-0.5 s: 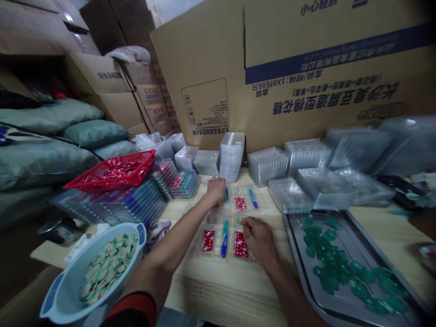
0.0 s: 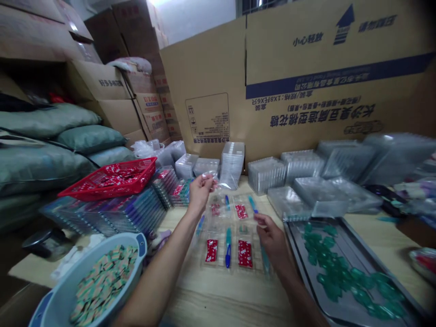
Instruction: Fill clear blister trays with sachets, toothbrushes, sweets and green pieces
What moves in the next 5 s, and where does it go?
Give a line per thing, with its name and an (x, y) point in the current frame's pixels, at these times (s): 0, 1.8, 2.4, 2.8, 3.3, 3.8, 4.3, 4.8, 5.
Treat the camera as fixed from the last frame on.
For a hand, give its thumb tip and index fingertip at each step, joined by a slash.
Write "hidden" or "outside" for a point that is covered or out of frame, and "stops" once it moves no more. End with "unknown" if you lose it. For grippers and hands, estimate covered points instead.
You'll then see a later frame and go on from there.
clear blister tray: (211, 184) (272, 218) (264, 222) (268, 225) (267, 223) (269, 217) (275, 218) stops
small green piece: hidden hidden (274, 213) (277, 219) (276, 219) (281, 221) (290, 210) (282, 208) (282, 210)
left hand: (213, 179)/(214, 177) (274, 220)/(275, 211) (269, 215)/(273, 216) (271, 219)/(278, 218) (269, 218)/(274, 217) (263, 214)/(268, 208) (269, 222)/(272, 205) (270, 226)/(276, 207) (272, 226)/(270, 204)
right hand: (259, 225)/(254, 217) (309, 209)/(312, 222) (274, 217)/(276, 223) (282, 224)/(283, 231) (277, 221)/(277, 227) (282, 219)/(286, 223) (288, 210)/(293, 214) (285, 212)/(287, 213) (286, 212)/(288, 214)

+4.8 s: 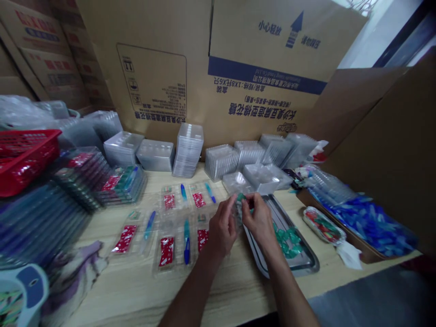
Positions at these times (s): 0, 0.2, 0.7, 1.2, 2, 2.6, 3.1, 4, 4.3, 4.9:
clear blister tray: (234, 208) (235, 208) (230, 206) (228, 208) (233, 209) (232, 208) (229, 208) (223, 207) stops
small green piece: (240, 196) (240, 199) (235, 196) (232, 197) (235, 198) (236, 196) (232, 196) (225, 196) stops
small green piece: hidden hidden hidden hidden (243, 207) (237, 203) (234, 203) (228, 204) stops
small green piece: hidden hidden hidden hidden hidden hidden hidden (240, 207) (234, 210) (231, 211)
left hand: (230, 215)/(237, 196) (232, 215)/(231, 194) (232, 205)/(224, 196) (230, 207)/(223, 198) (230, 208)/(225, 198) (231, 210)/(226, 197) unknown
right hand: (243, 200)/(244, 200) (244, 200)/(245, 201) (249, 199)/(247, 193) (266, 211)/(264, 208) (243, 208)/(243, 207) (238, 207)/(237, 205) (248, 205)/(244, 201) (244, 209)/(237, 205) (239, 212)/(234, 208) (236, 215)/(230, 214)

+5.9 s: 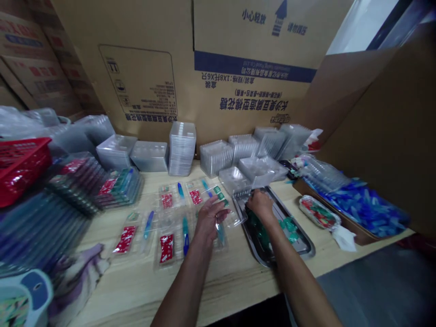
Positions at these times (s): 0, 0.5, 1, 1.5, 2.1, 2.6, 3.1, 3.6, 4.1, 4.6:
clear blister tray: (223, 207) (219, 201) (219, 200) (213, 199) (215, 200) (213, 200) (213, 201) (215, 200) (221, 206) (244, 201)
small green piece: (217, 190) (215, 187) (219, 186) (208, 185) (208, 186) (206, 186) (206, 187) (206, 187) (215, 190) (241, 181)
small green piece: (221, 196) (219, 194) (221, 194) (214, 192) (214, 192) (211, 192) (211, 193) (211, 192) (218, 197) (242, 192)
small green piece: (225, 203) (223, 201) (225, 201) (219, 197) (219, 198) (217, 197) (217, 198) (216, 197) (222, 204) (246, 200)
small green piece: hidden (231, 205) (228, 206) (224, 204) (225, 205) (223, 204) (223, 204) (223, 203) (227, 212) (251, 210)
small green piece: hidden hidden hidden hidden hidden (235, 207) (229, 209) (229, 209) (232, 220) (255, 220)
left hand: (225, 203)/(219, 197) (217, 197)/(216, 192) (217, 196)/(217, 191) (212, 196)/(211, 192) (212, 196)/(211, 192) (210, 196)/(209, 192) (211, 197)/(209, 192) (209, 197)/(208, 194) (214, 199)/(215, 200) (177, 231)/(182, 226)
right hand: (252, 197)/(253, 195) (232, 208)/(232, 207) (230, 209)/(228, 207) (252, 200)/(250, 199) (246, 202)/(241, 199) (236, 209)/(230, 203) (232, 211)/(230, 208) (239, 207)/(236, 203) (232, 214)/(230, 206) (254, 218)/(252, 206)

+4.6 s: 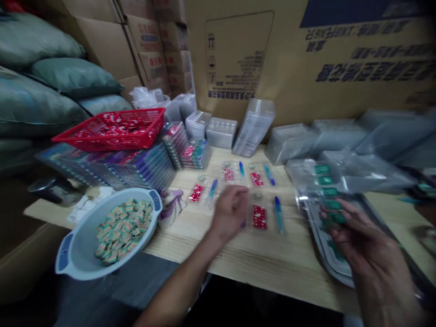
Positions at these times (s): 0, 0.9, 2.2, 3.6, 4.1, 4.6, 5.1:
clear blister tray: (320, 193) (318, 210) (280, 223) (273, 202) stops
clear blister tray: hidden (234, 204) (234, 204) (232, 201) (251, 164) (344, 191) (316, 183)
small green piece: (322, 170) (319, 185) (290, 207) (281, 190) (281, 190) hidden hidden
small green piece: (325, 181) (332, 196) (294, 215) hidden (284, 197) hidden hidden
small green piece: (329, 192) (337, 208) (294, 224) hidden (282, 203) hidden hidden
small green piece: (333, 204) (334, 222) (290, 234) hidden (279, 208) (279, 208) hidden
small green piece: (337, 218) (340, 234) (291, 244) hidden (277, 215) (277, 215) hidden
left hand: (244, 195)/(248, 193) (272, 215)/(279, 221) (281, 222)/(277, 205) (238, 195)/(241, 183) (248, 153)/(249, 157) (326, 189)/(319, 192) (305, 193)/(298, 176)
right hand: (338, 215)/(335, 201) (348, 228)/(341, 218) (304, 231)/(297, 212) (269, 206)/(273, 193) (297, 203)/(296, 188) (372, 200)/(361, 189) (308, 192)/(313, 172)

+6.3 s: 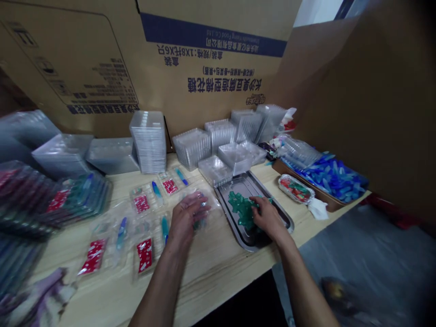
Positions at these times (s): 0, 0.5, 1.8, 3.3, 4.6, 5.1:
left hand: (204, 200)/(200, 194) (205, 201)/(202, 196) (207, 202)/(209, 196) (203, 202)/(194, 185) unknown
right hand: (256, 207)/(250, 197) (230, 193)/(231, 190) (213, 198)/(212, 198) (214, 193)/(214, 193) (245, 193)/(245, 195) (210, 198)/(214, 203)

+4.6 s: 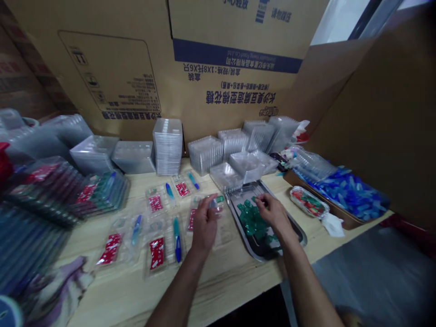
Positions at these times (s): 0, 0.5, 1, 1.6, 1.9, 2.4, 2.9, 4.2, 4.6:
right hand: (256, 200)/(256, 203) (224, 202)/(226, 208) (225, 206)/(227, 212) (223, 209)/(221, 207) (224, 206)/(222, 206) (224, 207)/(220, 206) (225, 210)/(223, 205) (231, 203)/(230, 208) (225, 206)/(223, 212)

